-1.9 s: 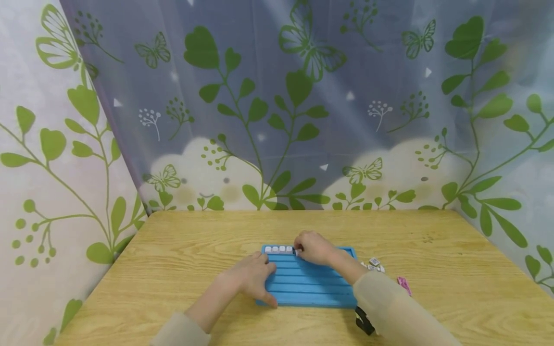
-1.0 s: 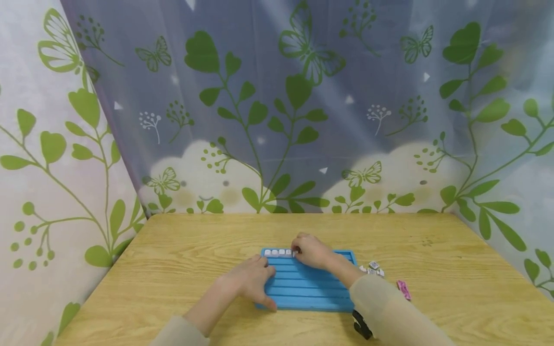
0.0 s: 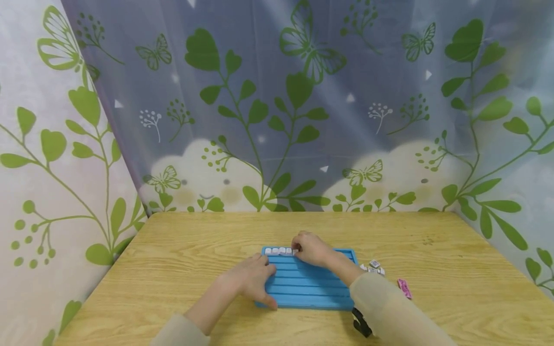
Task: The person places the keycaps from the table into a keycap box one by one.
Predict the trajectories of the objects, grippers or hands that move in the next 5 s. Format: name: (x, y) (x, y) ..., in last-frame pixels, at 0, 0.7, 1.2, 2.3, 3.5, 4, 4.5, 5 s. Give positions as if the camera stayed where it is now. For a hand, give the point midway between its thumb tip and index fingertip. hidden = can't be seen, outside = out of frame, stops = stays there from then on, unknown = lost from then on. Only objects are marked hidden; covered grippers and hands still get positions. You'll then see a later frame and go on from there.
right hand: (293, 248) (292, 247) (280, 245) (279, 246) (288, 243) stops

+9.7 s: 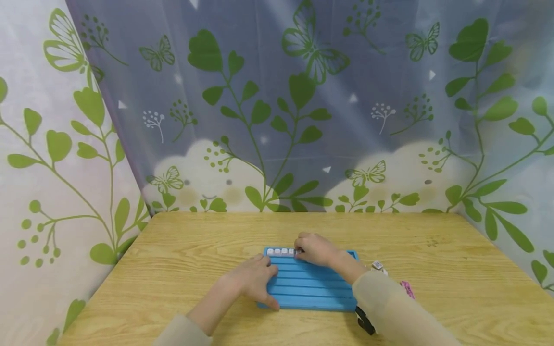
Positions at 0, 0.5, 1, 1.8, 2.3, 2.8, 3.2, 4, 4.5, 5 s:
white keycap: (377, 265) (377, 265) (377, 265) (377, 265) (376, 265) (377, 260) (379, 255) (370, 247) (357, 246) (338, 249)
right hand: (294, 251) (294, 250) (307, 242) (364, 254) (369, 258) (369, 256) (369, 252) (362, 245) (352, 243) (331, 245)

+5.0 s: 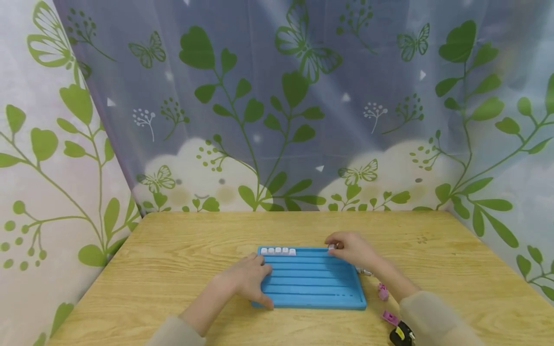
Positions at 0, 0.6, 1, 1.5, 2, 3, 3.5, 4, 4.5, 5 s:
white keycap: (332, 247) (310, 250) (308, 249) (306, 247) (305, 247) (300, 251) (304, 250) (302, 249) stops
right hand: (325, 243) (306, 246) (303, 247) (303, 244) (302, 243) (298, 247) (304, 248) (298, 246) stops

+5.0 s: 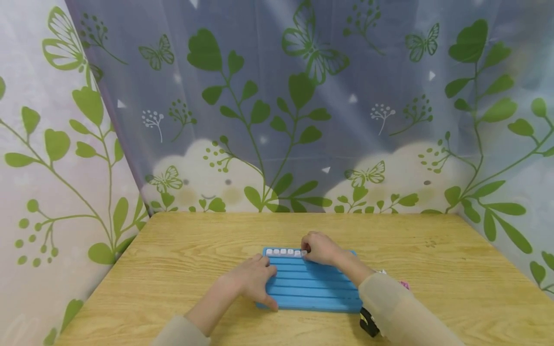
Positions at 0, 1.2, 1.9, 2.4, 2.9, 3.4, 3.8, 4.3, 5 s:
white keycap: hidden hidden (373, 273) (373, 273) (372, 272) (374, 266) (376, 258) (373, 255) (366, 250)
right hand: (302, 249) (307, 247) (351, 239) (364, 267) (362, 267) (366, 262) (363, 258) (361, 252) (356, 245)

